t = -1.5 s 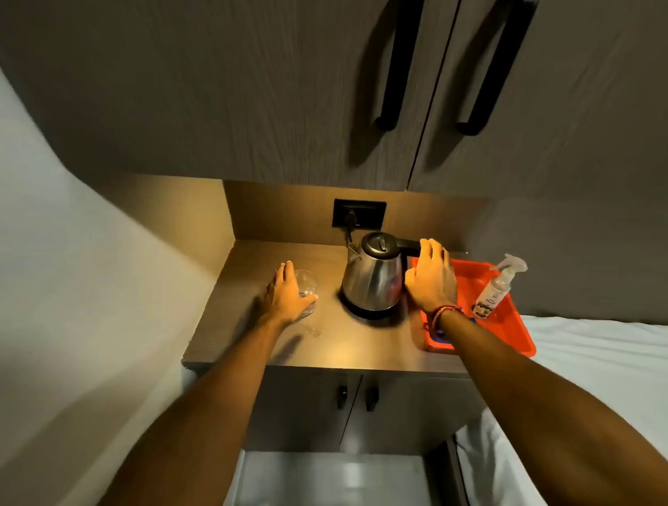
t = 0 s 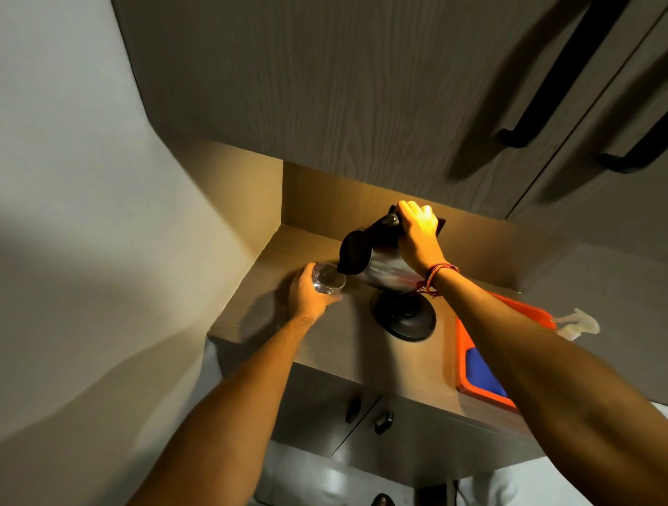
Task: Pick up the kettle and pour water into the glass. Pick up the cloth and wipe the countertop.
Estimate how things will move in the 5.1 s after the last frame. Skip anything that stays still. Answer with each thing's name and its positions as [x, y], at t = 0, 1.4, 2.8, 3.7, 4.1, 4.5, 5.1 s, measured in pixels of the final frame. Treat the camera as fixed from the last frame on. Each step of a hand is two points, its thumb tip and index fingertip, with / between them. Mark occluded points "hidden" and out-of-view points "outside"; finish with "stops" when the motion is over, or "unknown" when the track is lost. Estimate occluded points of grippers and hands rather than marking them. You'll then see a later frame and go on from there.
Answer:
steel electric kettle: [382, 259] [367, 259] [422, 293] stops
blue cloth: [483, 372] [483, 372] [483, 372] [489, 372] [492, 341] [419, 323] [356, 342]
left hand: [343, 297]/[320, 270] [337, 302]/[321, 274] [347, 293]/[327, 264] [396, 345]/[397, 309] [385, 332]/[382, 300] [364, 303]/[359, 277] [351, 295]/[312, 262]
right hand: [408, 230]/[400, 226] [384, 231]/[376, 217] [472, 315]/[474, 300] [488, 364]/[514, 369] [490, 335]/[502, 337] [421, 313]/[432, 316] [348, 342]/[359, 316]

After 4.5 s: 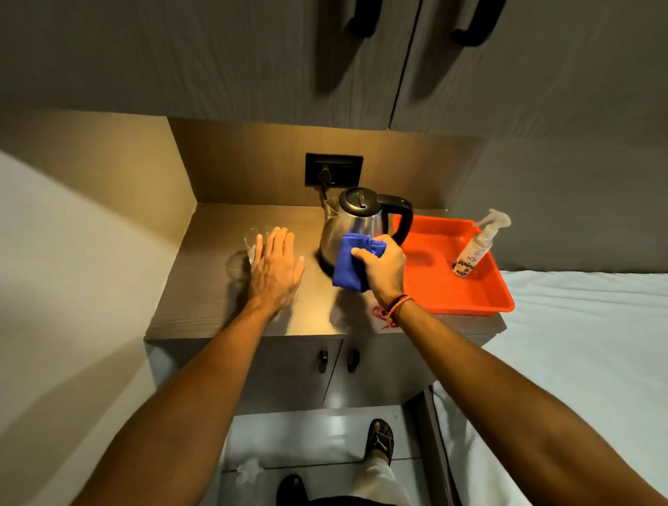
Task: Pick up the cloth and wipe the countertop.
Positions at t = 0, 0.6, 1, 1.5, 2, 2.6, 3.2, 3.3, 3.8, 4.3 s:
clear drinking glass: [254, 246] [264, 244] [260, 235] [206, 236] [210, 237] [222, 235] [255, 246] [262, 248] [277, 251] [276, 255]
blue cloth: [356, 262] [305, 300] [297, 285] [262, 258] [255, 292] [287, 265] [298, 302] [305, 302] [306, 303] [349, 276]
left hand: [301, 259]/[289, 235] [287, 255]/[238, 234] [280, 243]/[248, 227] [229, 243]/[193, 222] [231, 243]/[196, 224] [245, 244]/[210, 221] [274, 258]/[244, 233] [280, 260]/[251, 234] [293, 262]/[262, 236] [328, 251]/[325, 246]
right hand: [356, 252]/[367, 251] [295, 300]/[301, 273] [283, 283]/[295, 257] [242, 259]/[243, 238] [235, 310]/[234, 277] [262, 272]/[275, 246] [279, 316]/[284, 281] [286, 316]/[291, 281] [303, 298]/[329, 294] [350, 274]/[354, 266]

